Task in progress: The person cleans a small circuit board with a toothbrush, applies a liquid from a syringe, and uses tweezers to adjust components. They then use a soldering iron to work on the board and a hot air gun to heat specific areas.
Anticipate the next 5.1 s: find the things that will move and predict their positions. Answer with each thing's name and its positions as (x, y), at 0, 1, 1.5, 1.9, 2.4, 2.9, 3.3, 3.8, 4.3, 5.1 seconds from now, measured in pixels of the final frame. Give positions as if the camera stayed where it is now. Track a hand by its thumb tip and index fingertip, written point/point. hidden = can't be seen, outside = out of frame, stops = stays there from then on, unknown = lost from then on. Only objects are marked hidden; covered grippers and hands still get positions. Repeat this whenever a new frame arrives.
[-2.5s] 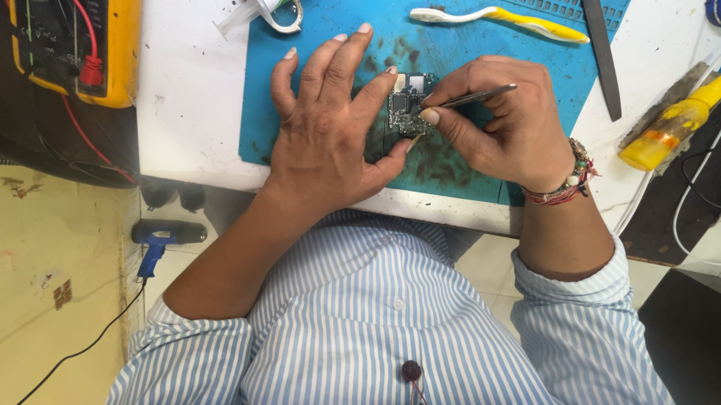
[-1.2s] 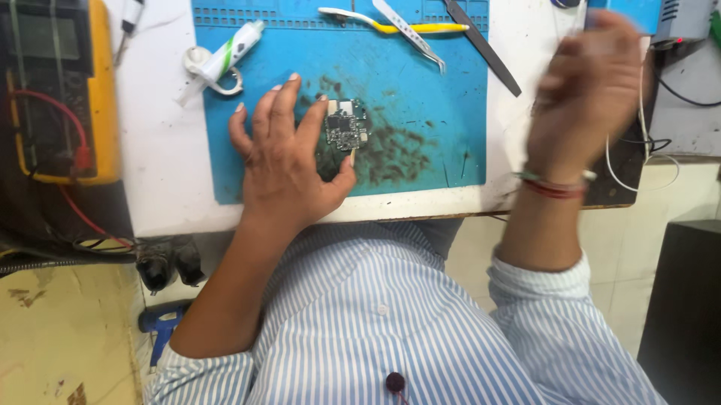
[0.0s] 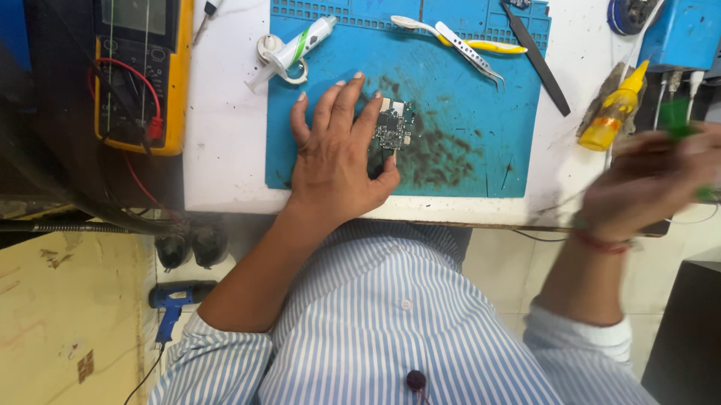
green soldering iron: (676, 121) (534, 193) (484, 141) (461, 153) stops
left hand: (391, 162)/(375, 98) (392, 164)/(377, 98) (394, 159)/(377, 100) (396, 156)/(376, 106) (395, 155)/(372, 110) stops
right hand: (693, 140)/(675, 128) (547, 176)/(530, 175) (466, 134)/(468, 129) (442, 147)/(448, 142) stops

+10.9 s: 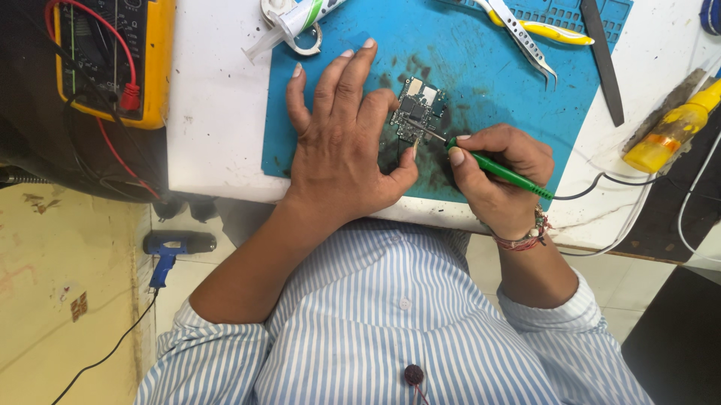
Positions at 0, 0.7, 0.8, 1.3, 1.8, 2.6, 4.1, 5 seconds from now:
small green circuit board: hidden (419, 107) (423, 119) (420, 127) (382, 116) (385, 116) hidden (386, 117)
green soldering iron: (479, 160) (522, 139) (531, 140) (538, 146) (504, 156) (474, 186) stops
right hand: (458, 149)/(467, 143) (513, 127)/(521, 120) (525, 126)/(532, 120) (532, 134)/(541, 127) (490, 144)/(499, 135) (457, 179)/(468, 171) (451, 177)/(463, 170) (452, 178)/(462, 170)

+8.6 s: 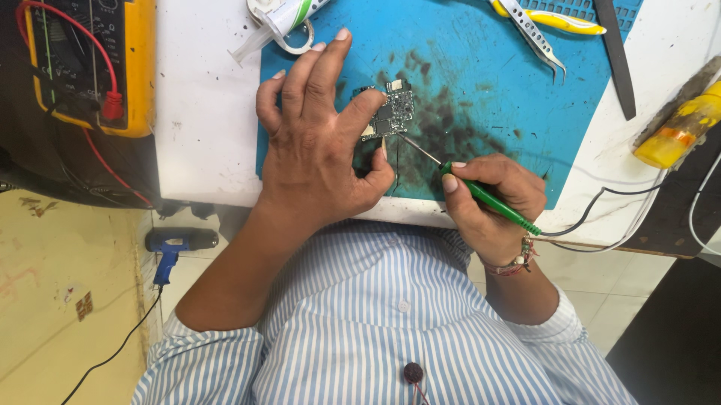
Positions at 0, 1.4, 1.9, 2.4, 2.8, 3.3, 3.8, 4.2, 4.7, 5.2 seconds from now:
small green circuit board: (388, 111) hidden (387, 110) (395, 107) (411, 118) stops
green soldering iron: (470, 185) (468, 184) (468, 183) (500, 173) (515, 176) (489, 180) (470, 179) stops
right hand: (452, 174)/(459, 167) (451, 174)/(457, 167) (451, 174)/(458, 167) (489, 168)/(502, 155) (507, 169)/(520, 154) (474, 167)/(483, 160) (451, 168)/(460, 161) stops

